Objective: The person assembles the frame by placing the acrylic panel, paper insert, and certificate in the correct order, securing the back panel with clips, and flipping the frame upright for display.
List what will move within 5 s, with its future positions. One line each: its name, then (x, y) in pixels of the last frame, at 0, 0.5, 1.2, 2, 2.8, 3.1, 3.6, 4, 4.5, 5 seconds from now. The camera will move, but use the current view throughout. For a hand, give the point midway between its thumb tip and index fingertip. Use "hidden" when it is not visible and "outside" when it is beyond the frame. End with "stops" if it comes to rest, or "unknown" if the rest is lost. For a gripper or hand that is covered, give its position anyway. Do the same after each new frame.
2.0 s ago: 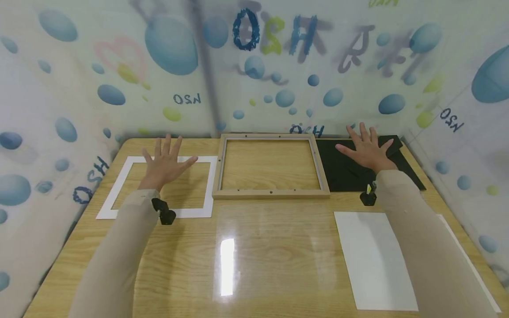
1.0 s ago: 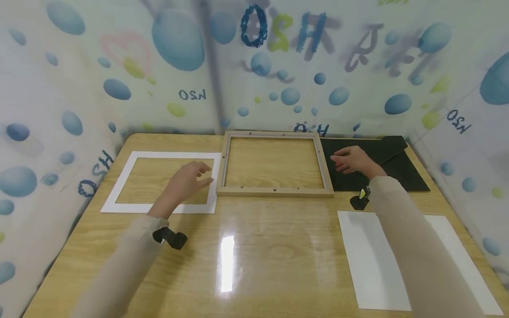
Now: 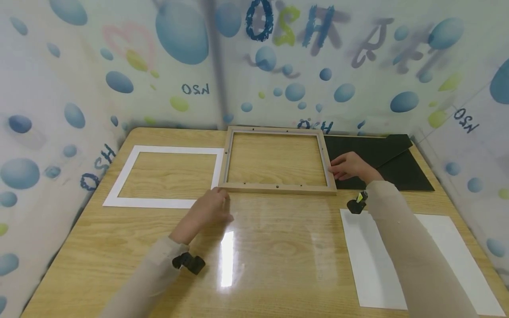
left hand: (226, 209) (225, 209) (224, 210) (224, 212) (224, 207) (224, 207) (223, 209) (223, 213) (218, 209) (214, 206)

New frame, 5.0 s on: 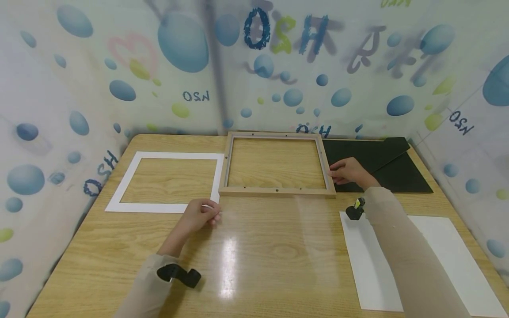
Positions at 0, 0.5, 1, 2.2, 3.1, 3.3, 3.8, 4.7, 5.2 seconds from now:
clear acrylic panel: (276, 239) (272, 237) (267, 224) (261, 181) (264, 162) (266, 162) (272, 163) stops
left hand: (214, 210) (210, 206) (205, 193) (202, 154) (209, 137) (213, 136) (222, 135) (227, 137) (227, 136)

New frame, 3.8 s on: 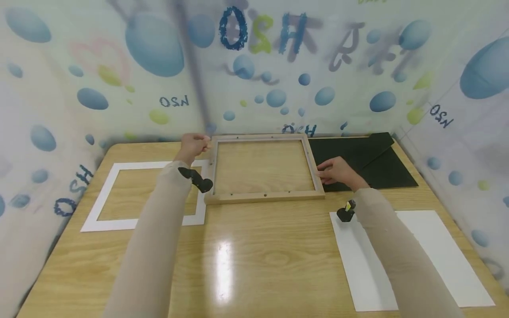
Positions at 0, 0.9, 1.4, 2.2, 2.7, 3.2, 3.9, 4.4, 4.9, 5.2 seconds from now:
left hand: (205, 140) (209, 141) (210, 141) (211, 143) (212, 144) stops

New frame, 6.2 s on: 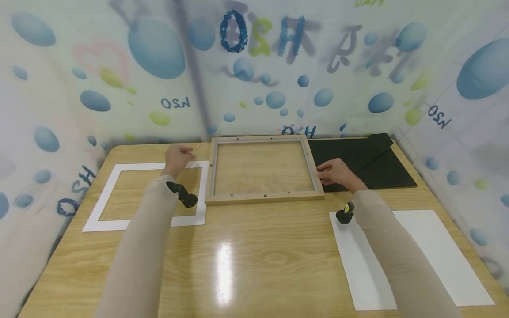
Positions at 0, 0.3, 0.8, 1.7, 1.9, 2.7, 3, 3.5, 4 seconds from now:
left hand: (189, 153) (176, 157) (156, 164) (116, 182) (103, 185) (99, 197) stops

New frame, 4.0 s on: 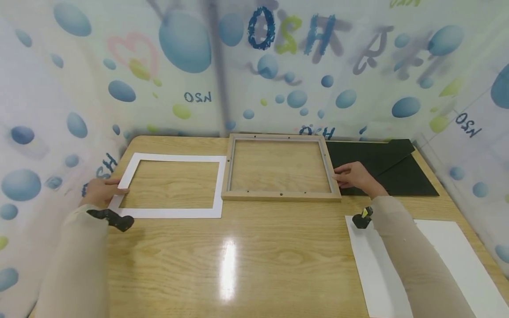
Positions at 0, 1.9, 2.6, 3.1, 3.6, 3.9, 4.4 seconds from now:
white paper mat border: (170, 185) hidden hidden (200, 153) (219, 156) (230, 157) (244, 158)

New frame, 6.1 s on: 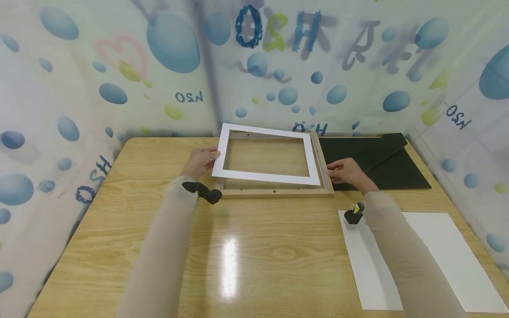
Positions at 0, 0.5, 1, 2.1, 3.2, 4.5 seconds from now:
left hand: (215, 151) (220, 153) (222, 157) (222, 163) (214, 164) (214, 169)
right hand: (323, 170) (322, 170) (323, 170) (323, 170) (322, 170) (351, 170)

